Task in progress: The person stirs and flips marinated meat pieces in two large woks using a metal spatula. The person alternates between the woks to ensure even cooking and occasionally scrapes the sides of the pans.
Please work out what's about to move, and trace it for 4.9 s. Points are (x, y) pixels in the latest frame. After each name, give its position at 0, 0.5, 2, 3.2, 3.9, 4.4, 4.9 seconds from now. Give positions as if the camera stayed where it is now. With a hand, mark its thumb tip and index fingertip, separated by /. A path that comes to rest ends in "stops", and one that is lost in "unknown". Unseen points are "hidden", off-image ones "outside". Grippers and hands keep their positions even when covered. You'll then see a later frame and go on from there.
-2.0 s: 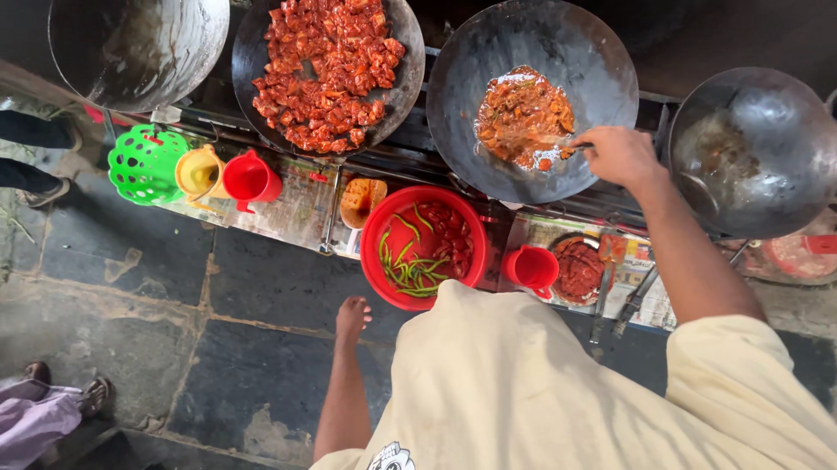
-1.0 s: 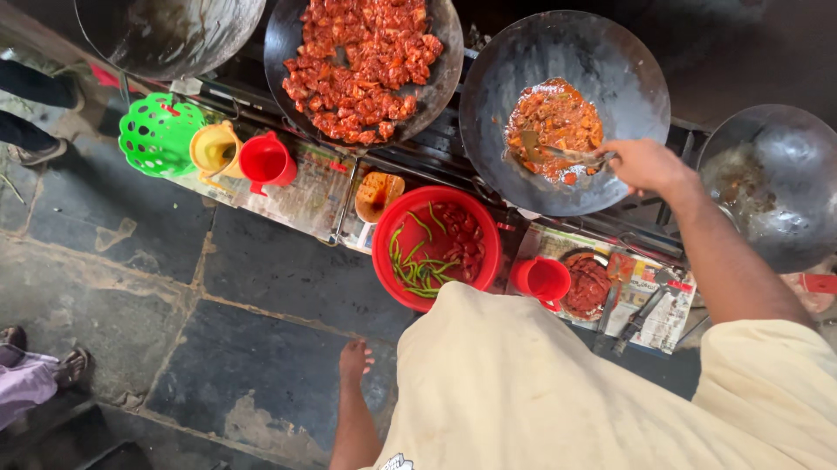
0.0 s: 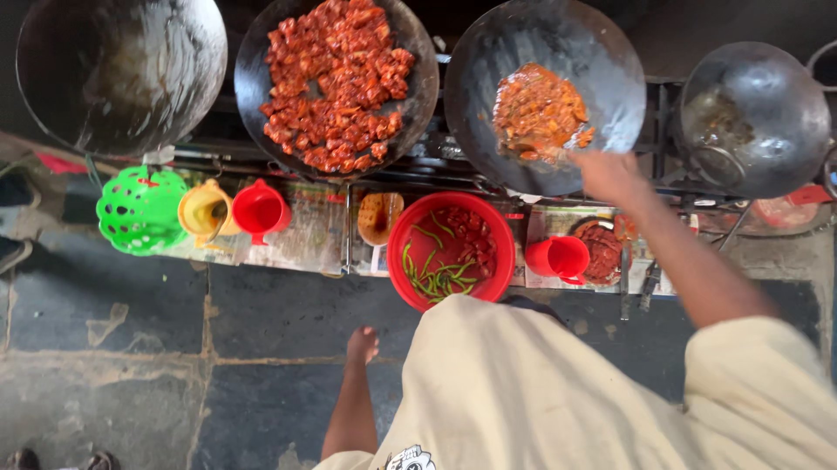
metal spatula: (565, 157) (546, 196) (407, 216) (405, 170) (369, 139) (339, 80) (378, 162)
pile of red marinated meat pieces: (335, 85) (335, 85) (335, 85) (335, 85) (309, 91) (320, 68) (326, 71)
meat pieces in orange gravy: (540, 112) (522, 119) stops
left hand: (377, 324)/(379, 325) (408, 315)/(408, 310) (261, 354)/(263, 355) (230, 345)/(235, 346) (237, 302)/(242, 305) (236, 290)/(241, 292) (228, 295)/(234, 298)
right hand: (590, 173)/(569, 155) (554, 245)/(557, 229) (400, 265)/(401, 260) (437, 185)/(423, 175) (390, 138)/(381, 134) (363, 89)/(349, 82) (409, 163)/(399, 161)

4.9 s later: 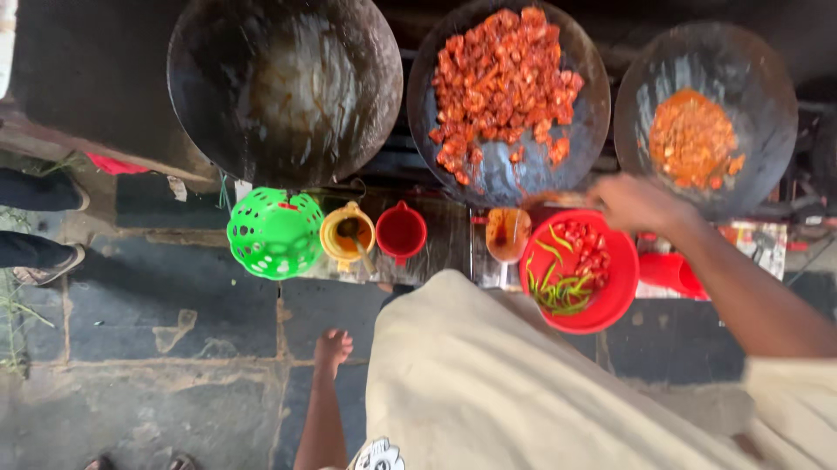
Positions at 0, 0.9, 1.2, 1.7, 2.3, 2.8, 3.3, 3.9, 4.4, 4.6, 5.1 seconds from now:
metal spatula: (565, 200) (493, 127) (562, 136) (520, 136) (578, 195) (553, 191) (528, 200) (481, 156) (561, 155) (517, 123) (516, 109)
pile of red marinated meat pieces: (505, 89) (517, 80) (527, 73) (533, 82) (522, 82) (500, 80) (511, 79) (517, 81) (513, 82) (506, 73) (492, 72)
left hand: (347, 325)/(350, 327) (345, 321)/(347, 322) (339, 330)/(343, 329) (350, 322)/(353, 322) (333, 344)/(334, 345) (341, 337)/(344, 338) (341, 325)/(343, 323) (340, 327)/(341, 326) (339, 325)/(342, 325) (342, 314)/(344, 313) (330, 331)/(332, 331)
right hand: (615, 208)/(592, 201) (523, 146)/(492, 126) (596, 144)/(581, 139) (547, 162)/(532, 149) (610, 214)/(600, 204) (594, 193)/(574, 189) (573, 205)/(548, 201) (519, 176)/(504, 172) (594, 175)/(592, 172) (544, 138)/(540, 135) (562, 122)/(531, 117)

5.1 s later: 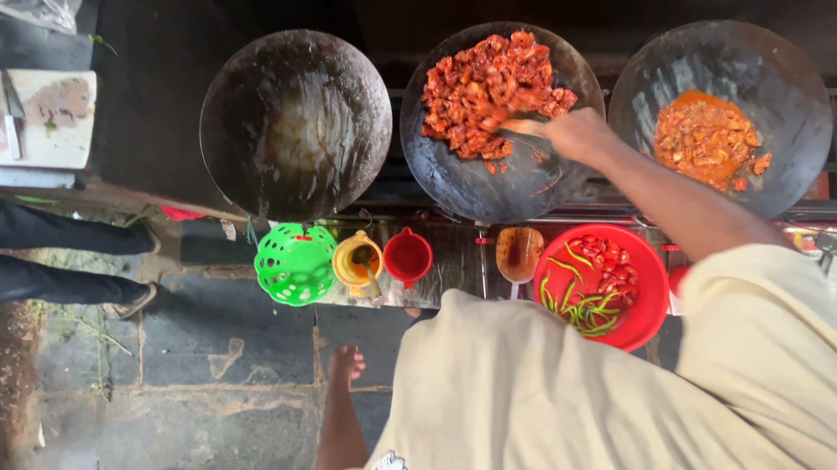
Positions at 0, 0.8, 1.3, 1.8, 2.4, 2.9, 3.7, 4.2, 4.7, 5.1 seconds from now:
metal spatula: (521, 127) (537, 140) (536, 107) (524, 226) (510, 125) (591, 169) (518, 127) (553, 80) (560, 104) (503, 70)
pile of red marinated meat pieces: (492, 94) (477, 116) (475, 115) (468, 113) (482, 100) (489, 104) (486, 91) (486, 87) (499, 105) (499, 123)
left hand: (358, 345)/(361, 346) (361, 362)/(363, 362) (354, 352)/(356, 351) (377, 360)/(378, 360) (411, 308)/(408, 308) (463, 250)/(461, 247) (456, 246)/(452, 235) (464, 244)/(460, 236) (466, 233)/(444, 219) (466, 238)/(458, 225)
right hand: (566, 135)/(536, 133) (588, 147)/(566, 145) (572, 114)/(566, 117) (559, 265)/(539, 246) (532, 158)/(529, 137) (633, 196)/(618, 176) (527, 168)/(528, 150) (572, 117)/(567, 97) (579, 117)/(566, 111) (540, 97)/(514, 73)

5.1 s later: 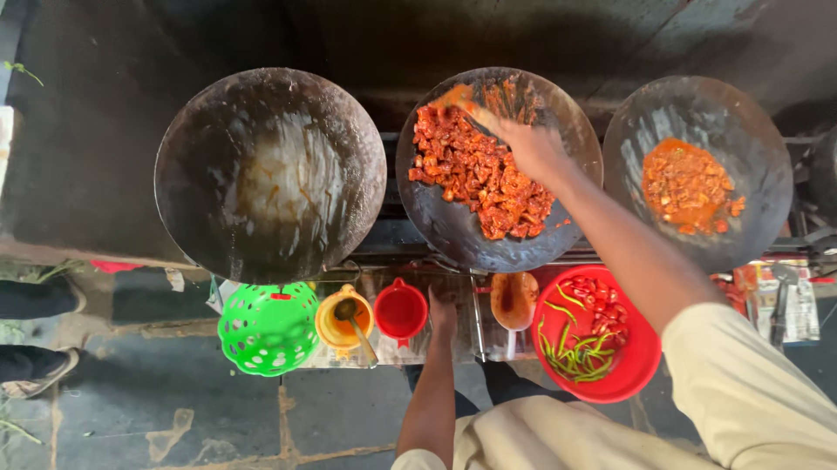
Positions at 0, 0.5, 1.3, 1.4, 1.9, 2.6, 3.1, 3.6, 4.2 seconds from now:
metal spatula: (481, 116) (492, 123) (452, 166) (478, 176) (505, 188) (468, 161) (457, 182) (473, 126) (446, 112)
pile of red marinated meat pieces: (481, 170) (490, 181) (495, 190) (495, 186) (512, 178) (530, 185) (529, 189) (521, 189) (506, 195)
left hand: (452, 284)/(441, 270) (450, 282)/(451, 280) (421, 323)/(418, 316) (420, 326)/(417, 315) (440, 323)/(435, 313) (454, 349)/(448, 335) (451, 356)/(448, 340) (444, 359)/(440, 342) (438, 359)/(434, 345)
right hand: (522, 141)/(492, 119) (536, 151)/(513, 142) (494, 170)/(468, 168) (519, 178)/(498, 179) (546, 197)/(546, 195) (491, 197)/(473, 162) (489, 208)/(466, 182) (469, 171)/(468, 141) (470, 140)/(472, 141)

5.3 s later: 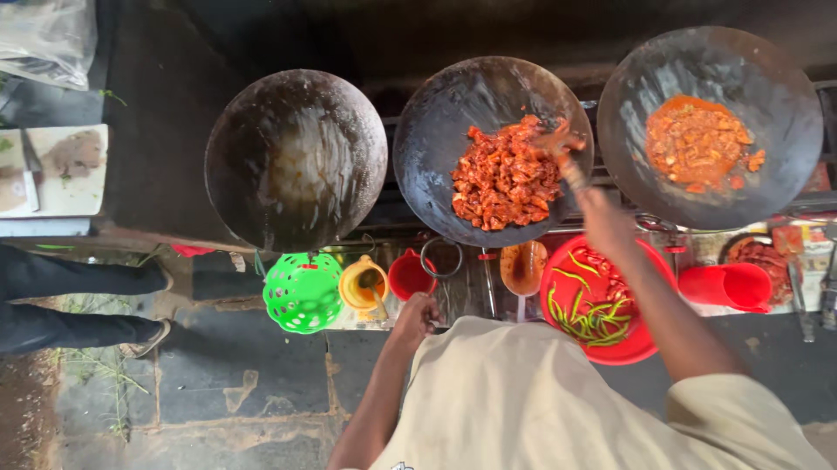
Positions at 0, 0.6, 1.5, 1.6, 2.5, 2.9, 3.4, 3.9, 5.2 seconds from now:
metal spatula: (572, 172) (576, 225) (559, 213) (562, 213) (586, 196) (561, 151) (540, 188) (525, 148) (482, 137)
pile of red marinated meat pieces: (510, 174) (503, 165) (496, 147) (496, 148) (488, 161) (498, 159) (486, 158) (484, 154) (475, 154)
right hand: (588, 207)/(577, 184) (618, 260)/(591, 238) (583, 242)/(577, 230) (591, 247)/(585, 230) (618, 213)/(593, 201) (575, 166)/(567, 152) (583, 209)/(553, 196) (545, 164)/(528, 150) (511, 158)/(492, 142)

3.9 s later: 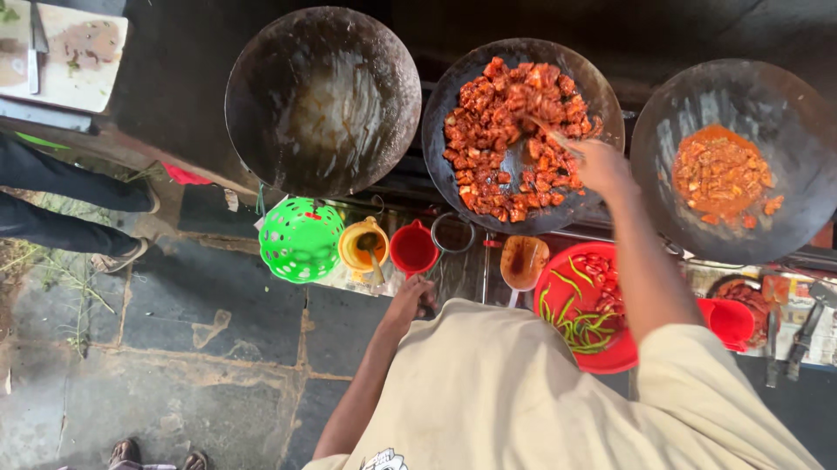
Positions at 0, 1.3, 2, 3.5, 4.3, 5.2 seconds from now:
metal spatula: (556, 137) (515, 117) (565, 143) (592, 175) (545, 240) (557, 213)
left hand: (428, 280)/(425, 286) (427, 288)/(429, 282) (432, 290)/(435, 283) (441, 284)/(445, 275) (420, 299)/(416, 267) (430, 285)/(428, 260)
right hand: (573, 157)/(559, 140) (540, 145)/(524, 125) (589, 172)/(571, 145) (589, 220)/(584, 223) (539, 278)/(540, 274) (548, 265)/(550, 259)

